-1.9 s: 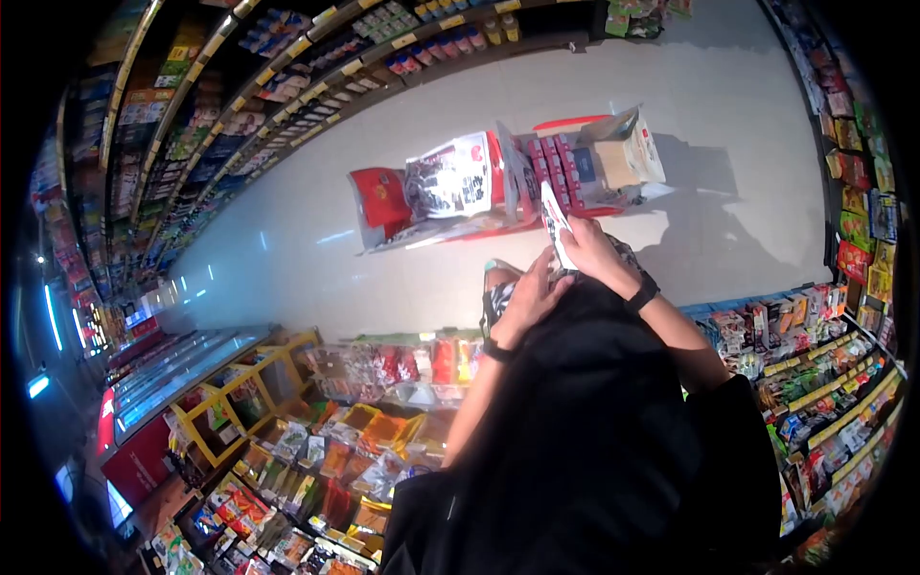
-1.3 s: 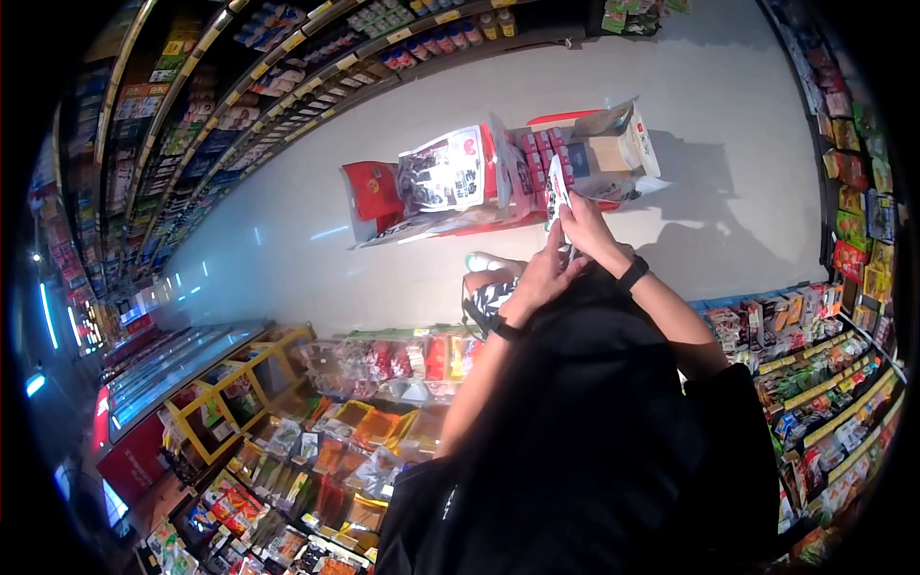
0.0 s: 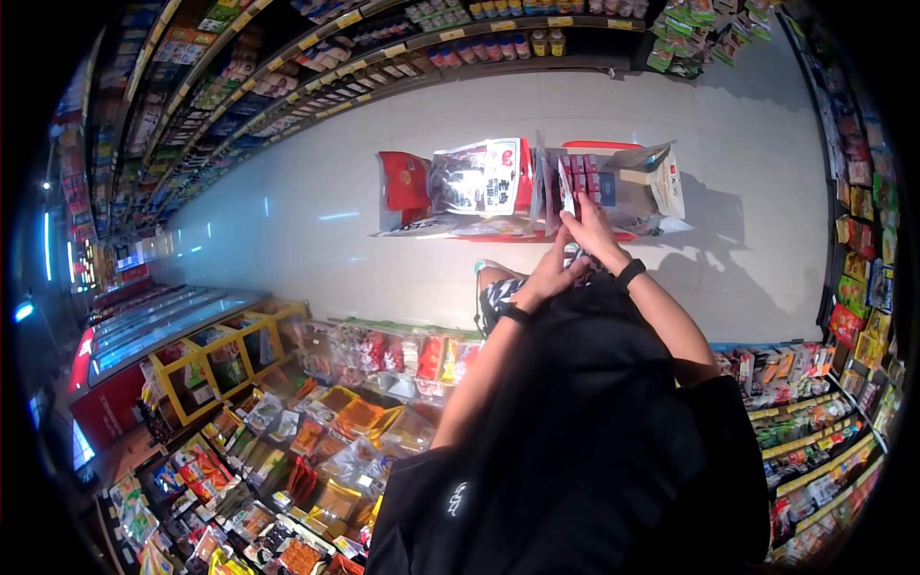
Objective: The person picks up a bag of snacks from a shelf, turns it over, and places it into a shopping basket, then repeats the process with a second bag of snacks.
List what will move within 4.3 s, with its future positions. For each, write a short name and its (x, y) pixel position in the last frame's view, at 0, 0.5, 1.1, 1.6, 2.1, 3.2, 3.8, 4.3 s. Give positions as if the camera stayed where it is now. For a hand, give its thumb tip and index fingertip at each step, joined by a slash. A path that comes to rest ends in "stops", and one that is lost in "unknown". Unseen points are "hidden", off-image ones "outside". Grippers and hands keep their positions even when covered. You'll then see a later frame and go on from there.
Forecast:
red and white snack bag: (565, 194) (589, 193) (578, 200) (581, 198) (568, 191) (556, 189) stops
left hand: (587, 258)/(567, 218) (577, 253)/(555, 222) (572, 247)/(544, 222) (570, 247)/(539, 222) (574, 250)/(540, 221) (563, 255)/(538, 229) (556, 261)/(532, 230) (556, 260)/(533, 229)
right hand: (564, 207)/(579, 189) (596, 215)/(602, 197) (594, 216)/(589, 202) (592, 218)/(591, 198) (576, 206)/(573, 183) (562, 208)/(565, 201) stops

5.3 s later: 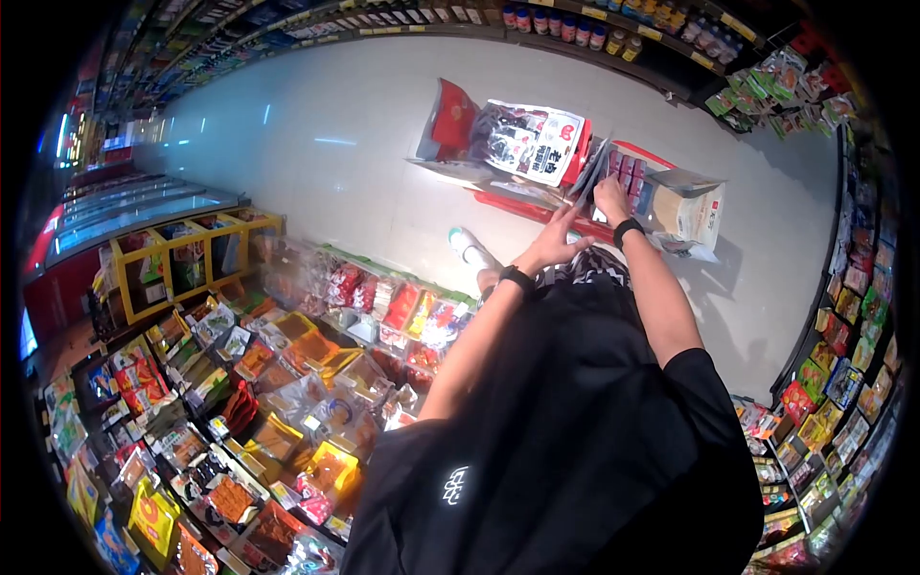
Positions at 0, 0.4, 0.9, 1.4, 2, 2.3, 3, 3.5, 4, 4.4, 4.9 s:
left hand: (591, 239)/(577, 203) (589, 247)/(586, 211) (491, 245)/(493, 214) (372, 238)/(374, 205) (322, 256)/(328, 235) (305, 250)/(312, 233) (232, 190)/(235, 182) (217, 172)/(222, 165) (205, 138)/(212, 137) (199, 131)/(203, 133) (189, 155)/(192, 157)
right hand: (603, 177)/(610, 176) (600, 183)/(609, 172) (585, 229)/(595, 217) (480, 236)/(480, 234) (339, 252)/(342, 253) (323, 240)/(326, 240) (236, 189)/(242, 190) (222, 168)/(226, 171) (213, 137)/(219, 139) (201, 134)/(208, 133) (187, 158)/(192, 161)

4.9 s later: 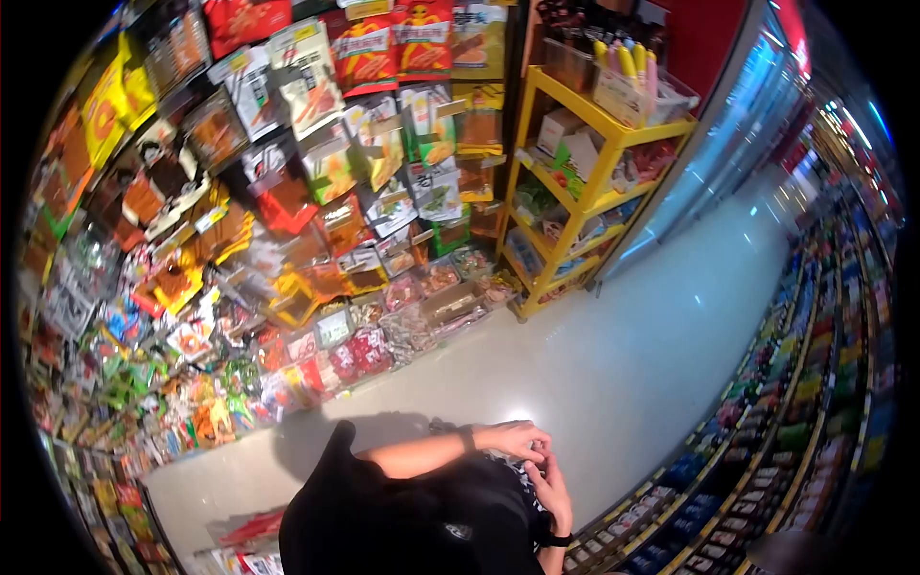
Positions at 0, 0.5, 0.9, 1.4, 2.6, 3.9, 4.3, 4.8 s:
left hand: (540, 457)/(541, 449) (565, 450)/(566, 443) (587, 454)/(586, 445) (584, 462)/(576, 458) (443, 436)/(445, 424) (438, 440)/(439, 429) (441, 438)/(439, 423) (441, 438)/(439, 421)
right hand: (527, 462)/(535, 446) (557, 464)/(558, 442) (582, 464)/(579, 447) (580, 471)/(576, 459) (441, 448)/(438, 433) (426, 447)/(430, 434) stops

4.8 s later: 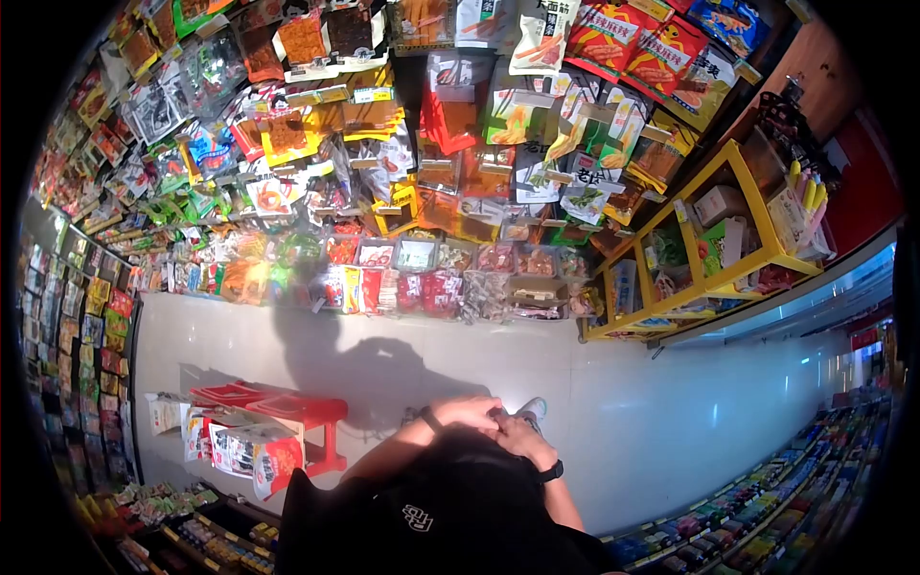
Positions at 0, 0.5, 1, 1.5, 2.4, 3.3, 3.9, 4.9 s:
left hand: (494, 422)/(498, 404) (483, 426)/(489, 406) (484, 421)/(492, 403) (478, 419)/(485, 403) (479, 412)/(485, 404) (490, 372)/(493, 362) (507, 167)/(506, 155) (538, 86)/(536, 91)
right hand: (482, 425)/(493, 417) (471, 429)/(483, 418) (474, 427)/(484, 415) (467, 425)/(477, 414) (470, 431)/(479, 407) (487, 381)/(491, 361) (559, 190)/(554, 179) (570, 107)/(555, 101)

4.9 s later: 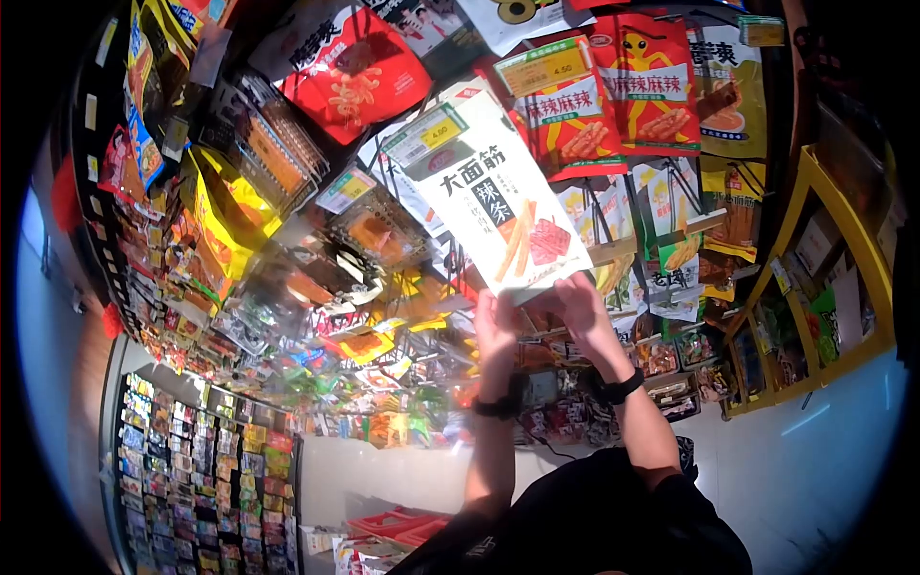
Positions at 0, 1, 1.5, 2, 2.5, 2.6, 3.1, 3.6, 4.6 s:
cream-white spicy gluten strip bag: (493, 197) (497, 318) (435, 351) (347, 479) (347, 542) (344, 553) outside outside outside
left hand: (504, 287)/(511, 286) (522, 373)/(519, 352) (502, 428)/(496, 410) (419, 498)/(407, 484) (405, 569)/(393, 551) outside/(391, 562) outside outside outside
right hand: (562, 282)/(551, 269) (556, 319)/(547, 291) (517, 367)/(521, 348) (457, 490)/(444, 456) (420, 563)/(413, 557) (415, 570)/(412, 571) outside outside outside

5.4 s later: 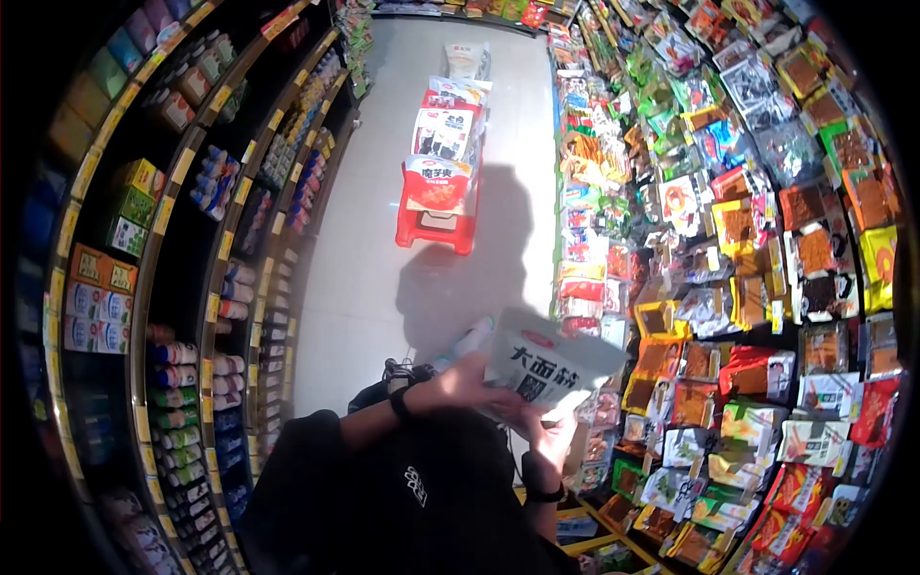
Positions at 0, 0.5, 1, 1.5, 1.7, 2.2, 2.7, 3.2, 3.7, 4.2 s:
cream-white spicy gluten strip bag: (546, 374) (539, 366) (488, 256) (433, 162) (427, 149) (414, 149) (387, 139) (361, 124) (347, 121) (373, 114)
left hand: (513, 400)/(521, 370) (502, 383)/(511, 356) (455, 273)/(457, 270) (412, 165)/(422, 165) (402, 147)/(414, 152) (382, 144)/(392, 157) (359, 123)/(367, 135) (351, 107)/(355, 115) (357, 101)/(358, 110) (374, 95)/(374, 104)
right hand: (527, 406)/(533, 397) (522, 388)/(531, 377) (478, 292)/(489, 281) (448, 178)/(456, 167) (443, 159)/(447, 153) (422, 160)/(425, 160) (386, 149)/(391, 151) (358, 129)/(370, 134) (350, 128)/(355, 132) (376, 120)/(382, 123)

